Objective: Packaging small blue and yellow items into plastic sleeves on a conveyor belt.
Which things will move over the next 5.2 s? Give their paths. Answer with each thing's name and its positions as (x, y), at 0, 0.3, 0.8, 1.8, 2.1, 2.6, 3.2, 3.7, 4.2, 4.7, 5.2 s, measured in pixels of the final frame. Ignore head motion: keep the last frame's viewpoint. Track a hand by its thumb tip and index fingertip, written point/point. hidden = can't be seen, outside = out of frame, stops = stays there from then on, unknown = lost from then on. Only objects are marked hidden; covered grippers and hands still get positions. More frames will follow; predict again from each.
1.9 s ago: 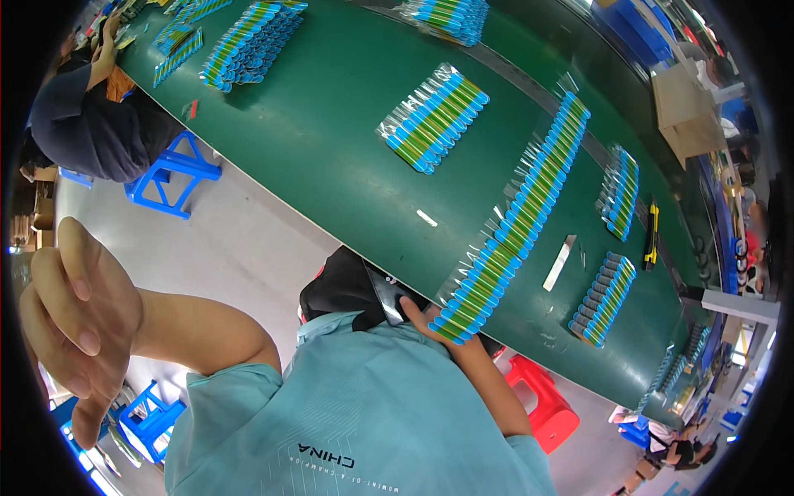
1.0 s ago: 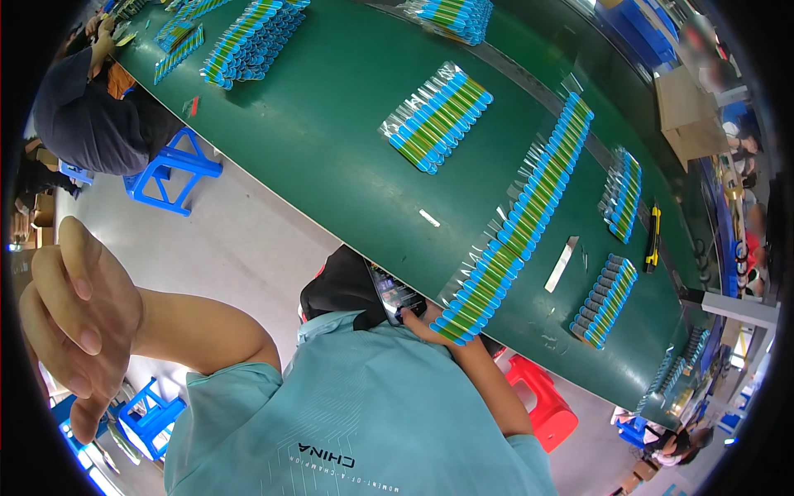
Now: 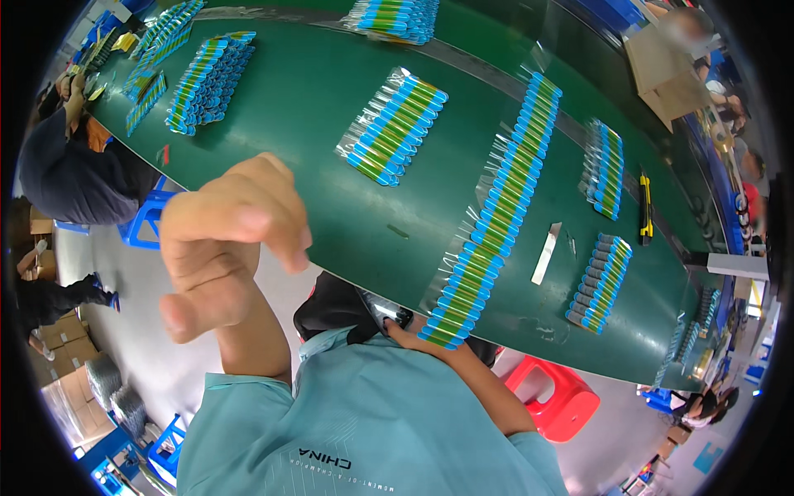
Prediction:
black smartphone: (386, 311) (382, 310) (364, 298) (374, 309) (377, 309) (377, 307) (375, 307) (374, 305) (379, 306) stops
left hand: (182, 358)/(269, 217) (124, 348)/(195, 227) (124, 345)/(172, 237) (158, 390)/(172, 261) (166, 389)/(173, 270) (169, 392)/(174, 260) (171, 392)/(174, 269) (178, 408)/(181, 276) (181, 397)/(183, 282) (291, 234)/(286, 171) (321, 202)/(332, 155)
right hand: (387, 324)/(396, 283) (396, 317)/(400, 286) (382, 297)/(380, 278) (401, 305)/(403, 277) (401, 312)/(407, 280) (405, 307)/(409, 276) (408, 305)/(409, 279) (402, 303)/(402, 276) (404, 312)/(410, 281) (401, 319)/(403, 284) (404, 327)/(407, 302)

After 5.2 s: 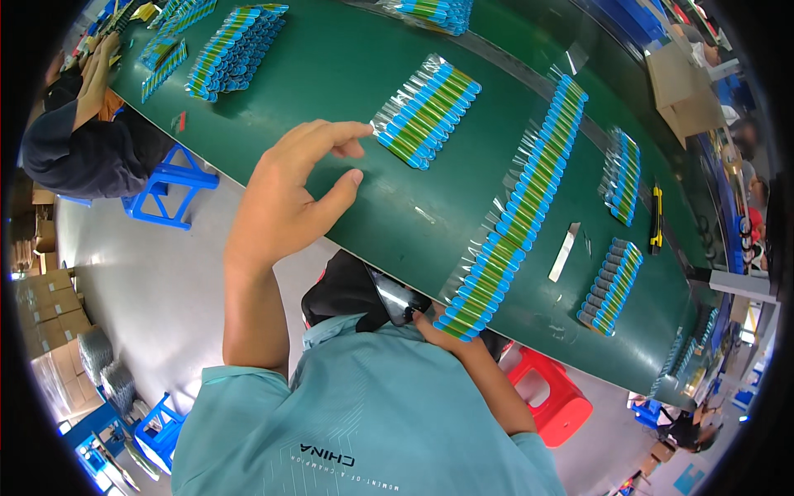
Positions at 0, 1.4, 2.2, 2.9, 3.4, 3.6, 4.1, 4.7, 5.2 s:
white-handled blade: (564, 252) (555, 264) (582, 271) (568, 280) (554, 277) (552, 276) (610, 301) (605, 295) (690, 170)
long strip of blue and yellow sleeves: (521, 213) (534, 214) (570, 231) (555, 218) (567, 201) (573, 202) (563, 158) (528, 104) (536, 139)
short strip of blue and yellow sleeves: hidden hidden hidden hidden hidden hidden (462, 280) (479, 283) (646, 176)
left hand: (353, 177)/(370, 129) (521, 213)/(559, 140) (556, 244)/(596, 215) (518, 255)/(562, 202) (510, 274)/(552, 219) (510, 279)/(553, 225) (498, 266)/(539, 198) (493, 269)/(480, 127) (480, 262)/(498, 200)
right hand: (413, 317)/(418, 292) (556, 293)/(565, 288) (588, 276)/(589, 269) (568, 291)/(572, 289) (551, 295)/(555, 294) (539, 296)/(546, 291) (579, 313)/(580, 303) (510, 290)/(558, 294) (655, 181)/(676, 178)

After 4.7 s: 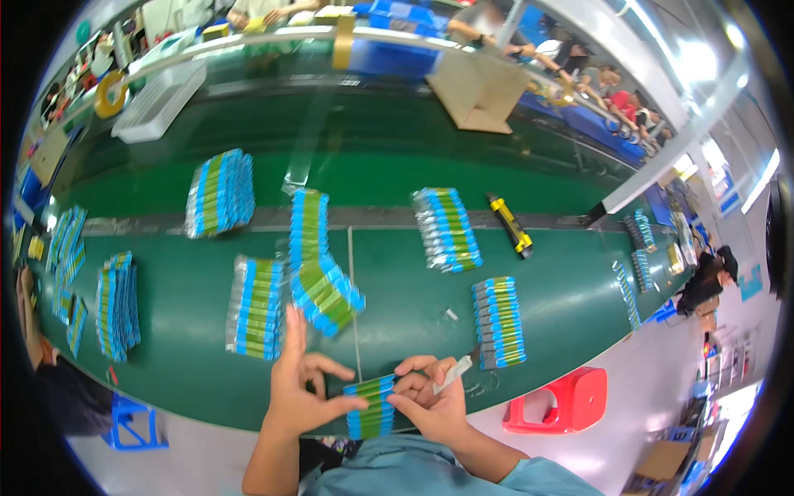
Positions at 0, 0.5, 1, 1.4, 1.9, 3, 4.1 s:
white-handled blade: (455, 371) (507, 167) (372, 358) (400, 331) (405, 330) stops
long strip of blue and yellow sleeves: (313, 263) (342, 276) (336, 296) (353, 294) stops
short strip of blue and yellow sleeves: (370, 408) (472, 207) (478, 209) stops
left hand: (366, 398)/(289, 307) (364, 391)/(344, 342) (335, 388)/(334, 373) (270, 444)/(256, 442) (306, 411)/(293, 399) (362, 464)/(361, 446) (322, 430)/(330, 401)
right hand: (399, 397)/(439, 376) (483, 204)/(502, 183) (371, 377)/(376, 344) (385, 359)/(384, 322) stops

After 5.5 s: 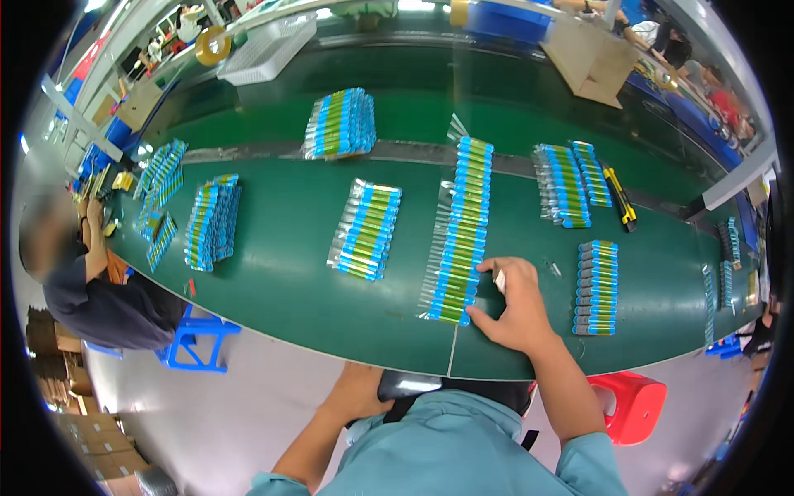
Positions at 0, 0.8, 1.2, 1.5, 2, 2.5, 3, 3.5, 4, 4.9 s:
black smartphone: (409, 384) (259, 342) outside outside outside hidden hidden hidden hidden outside
white-handled blade: (500, 280) (483, 272) (477, 269) (471, 278) (502, 273) (496, 279) (490, 288) (373, 303) (296, 294) (135, 35)
left hand: (394, 397)/(394, 348) (262, 395)/(231, 310) outside outside unknown
right hand: (478, 308)/(492, 265) (471, 308)/(487, 267) (468, 308)/(484, 269) (468, 308)/(482, 271) (480, 304)/(491, 265) (479, 299)/(489, 259) (493, 300)/(495, 299) (450, 353)/(465, 349) (465, 339)/(478, 332) (496, 320)/(513, 295)

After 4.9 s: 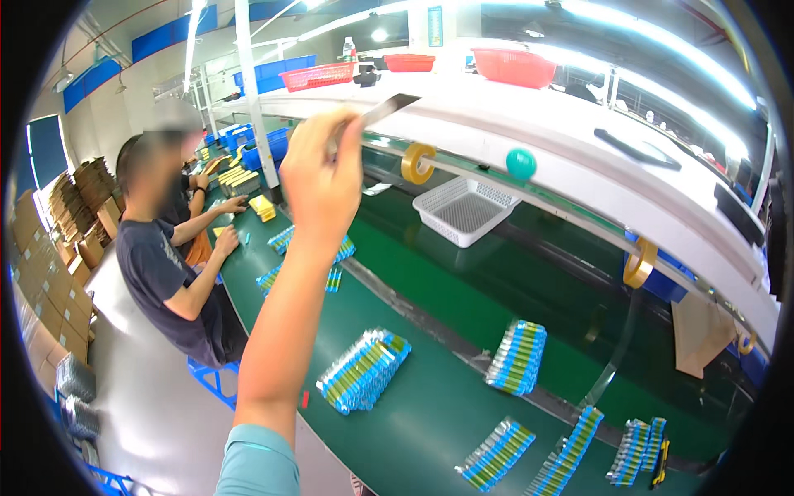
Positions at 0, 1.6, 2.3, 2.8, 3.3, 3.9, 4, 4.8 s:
white-handled blade: (378, 113) (427, 152) hidden hidden hidden hidden hidden hidden
red rectangular plastic basket: (319, 77) (306, 66) (391, 455) outside outside outside stops
black-handled knife: hidden hidden (375, 476) (375, 476) (375, 476) outside outside outside
left hand: (360, 132)/(359, 125) (288, 84)/(291, 77) outside outside outside outside outside outside

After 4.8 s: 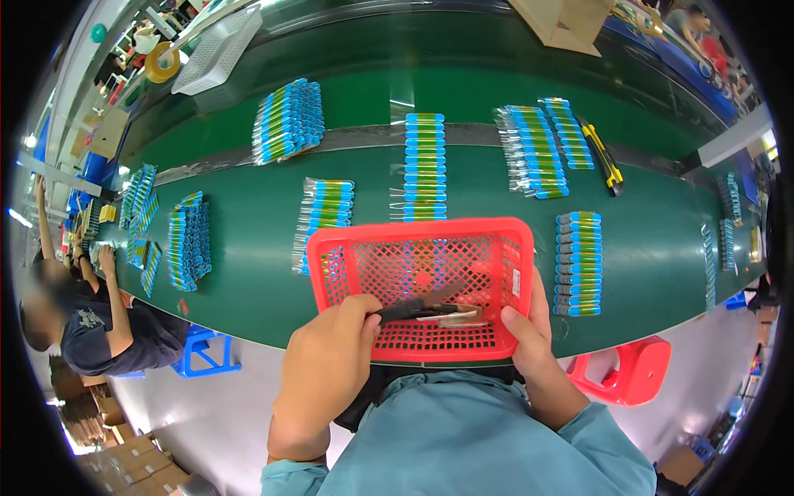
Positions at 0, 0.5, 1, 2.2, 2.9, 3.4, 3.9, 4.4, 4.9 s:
black-handled knife: (414, 305) (394, 288) (391, 317) (381, 330) (377, 295) (377, 302) (392, 303) (362, 295) (277, 336)
left hand: (374, 320)/(378, 311) (351, 315)/(360, 304) (351, 331)/(352, 316) (351, 352)/(338, 356) (356, 342)/(346, 310) (350, 339)/(352, 312) (354, 349)/(364, 340) (329, 350)/(328, 348) (251, 342)/(251, 313)
right hand: (502, 310)/(512, 249) (502, 305)/(504, 246) (508, 302)/(508, 249) (506, 303)/(509, 246) (508, 300)/(504, 248) (504, 301)/(499, 246) (500, 299)/(497, 246) (500, 301)/(498, 247) (499, 293)/(492, 243)

